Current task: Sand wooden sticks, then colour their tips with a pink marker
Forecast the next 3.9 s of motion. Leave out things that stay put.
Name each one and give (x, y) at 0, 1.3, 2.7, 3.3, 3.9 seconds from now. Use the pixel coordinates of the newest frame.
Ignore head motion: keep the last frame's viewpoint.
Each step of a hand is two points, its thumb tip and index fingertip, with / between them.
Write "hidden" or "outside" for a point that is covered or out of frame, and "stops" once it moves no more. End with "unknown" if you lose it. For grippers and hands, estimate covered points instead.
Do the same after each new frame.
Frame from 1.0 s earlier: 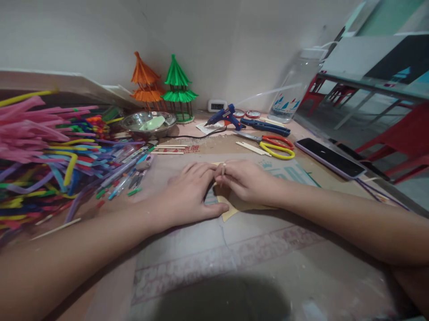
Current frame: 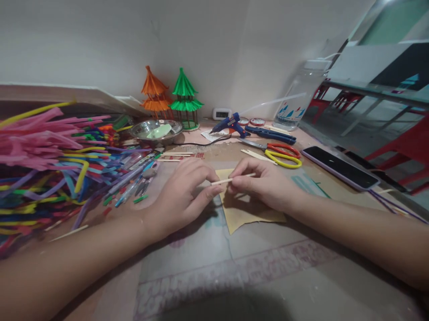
short wooden stick: (233, 179) (245, 149) hidden hidden hidden
short wooden stick: (174, 160) (181, 154) (234, 199) (240, 172) (230, 188)
left hand: (220, 185)/(215, 190) (187, 152)/(189, 155) (235, 203)/(228, 201) (229, 216)/(227, 187) (230, 218)/(226, 191)
right hand: (227, 182)/(234, 182) (248, 152)/(249, 157) (235, 201)/(218, 187) (232, 181)/(232, 186) (225, 187)/(229, 195)

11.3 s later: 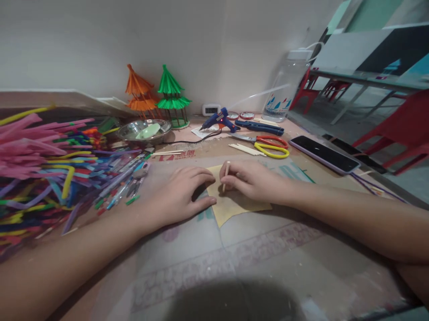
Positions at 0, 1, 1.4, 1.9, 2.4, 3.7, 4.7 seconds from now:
short wooden stick: (226, 176) (221, 181) (220, 181) (224, 175) (222, 171) (212, 192) (232, 158)
left hand: (217, 200)/(215, 185) (218, 208)/(214, 188) (217, 208)/(214, 187) (216, 208)/(215, 183) (211, 182)/(207, 185) (212, 180)/(210, 192) (218, 201)/(215, 187)
right hand: (220, 178)/(227, 183) (213, 189)/(220, 194) (213, 180)/(220, 187) (216, 178)/(222, 184) (217, 175)/(220, 177) (212, 198)/(211, 213) (228, 151)/(232, 155)

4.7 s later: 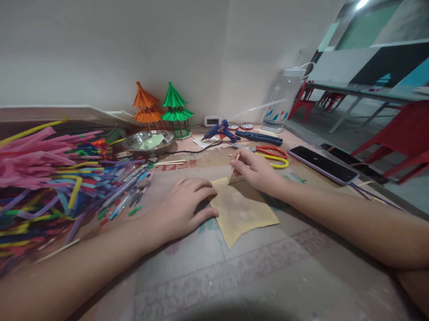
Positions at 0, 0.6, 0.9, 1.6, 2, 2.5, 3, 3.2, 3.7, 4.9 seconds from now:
short wooden stick: (233, 169) (230, 171) (229, 171) (227, 176) (228, 172) (227, 176) (227, 178) (214, 186) (217, 199) (232, 156)
left hand: (220, 211)/(216, 197) (221, 212)/(216, 205) (221, 212)/(216, 205) (221, 212)/(216, 206) (220, 212)/(215, 206) (220, 212)/(215, 205) (214, 189)/(210, 192) (212, 186)/(204, 192) (212, 187)/(211, 192) (186, 166)/(186, 167)
right hand: (229, 161)/(233, 165) (224, 171)/(228, 177) (223, 171)/(227, 178) (223, 172)/(226, 179) (223, 173)/(226, 180) (223, 174)/(225, 180) (219, 180)/(226, 180) (215, 191)/(222, 191) (212, 201)/(211, 205) (231, 169)/(226, 169)

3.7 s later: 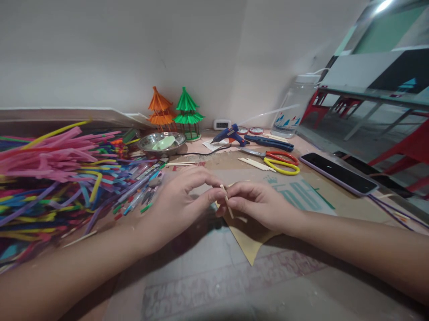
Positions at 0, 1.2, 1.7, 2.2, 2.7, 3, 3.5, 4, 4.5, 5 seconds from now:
short wooden stick: (227, 202) (242, 160) hidden hidden hidden hidden hidden hidden hidden hidden
short wooden stick: hidden (194, 165) (231, 200) (246, 176) (239, 183) (235, 192) (235, 183) (236, 184) (237, 182) (246, 171)
left hand: (223, 190)/(222, 194) (196, 168)/(196, 169) (227, 197)/(224, 200) (224, 191)/(227, 196) (228, 201)/(226, 209) (228, 201)/(225, 213) (231, 205)/(233, 217) (235, 206)/(236, 214) (235, 204)/(230, 216) (223, 200)/(219, 199)
right hand: (223, 203)/(221, 208) (240, 173)/(235, 173) (237, 204)/(220, 200) (242, 174)/(231, 182) (230, 191)/(230, 193) (232, 196)/(227, 203) (231, 182)/(229, 192) (232, 184)/(229, 190) (233, 187)/(233, 187) (237, 169)/(240, 178)

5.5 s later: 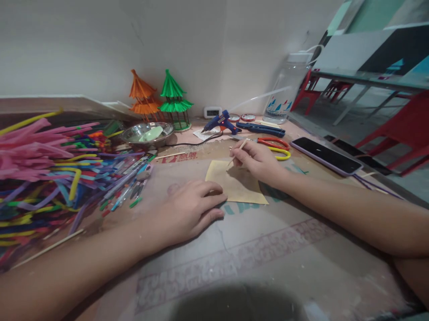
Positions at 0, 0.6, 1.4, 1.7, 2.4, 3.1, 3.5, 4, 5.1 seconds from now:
yellow sandpaper sheet: (235, 183) (231, 181) (232, 178) (231, 178) (221, 178) (218, 175) stops
short wooden stick: (236, 154) (229, 176) (223, 189) (222, 190) (229, 180) (228, 184) (225, 190) stops
left hand: (224, 211)/(227, 201) (213, 190)/(218, 189) (215, 191)/(213, 190) (215, 191)/(212, 190) (213, 190)/(205, 191) (214, 195)/(216, 197) stops
right hand: (232, 150)/(233, 157) (222, 174)/(226, 182) (216, 190)/(217, 198) (215, 192)/(218, 200) (222, 180)/(228, 191) (219, 188)/(223, 196) (218, 191)/(223, 198) (218, 194)/(224, 202) (218, 192)/(226, 201)

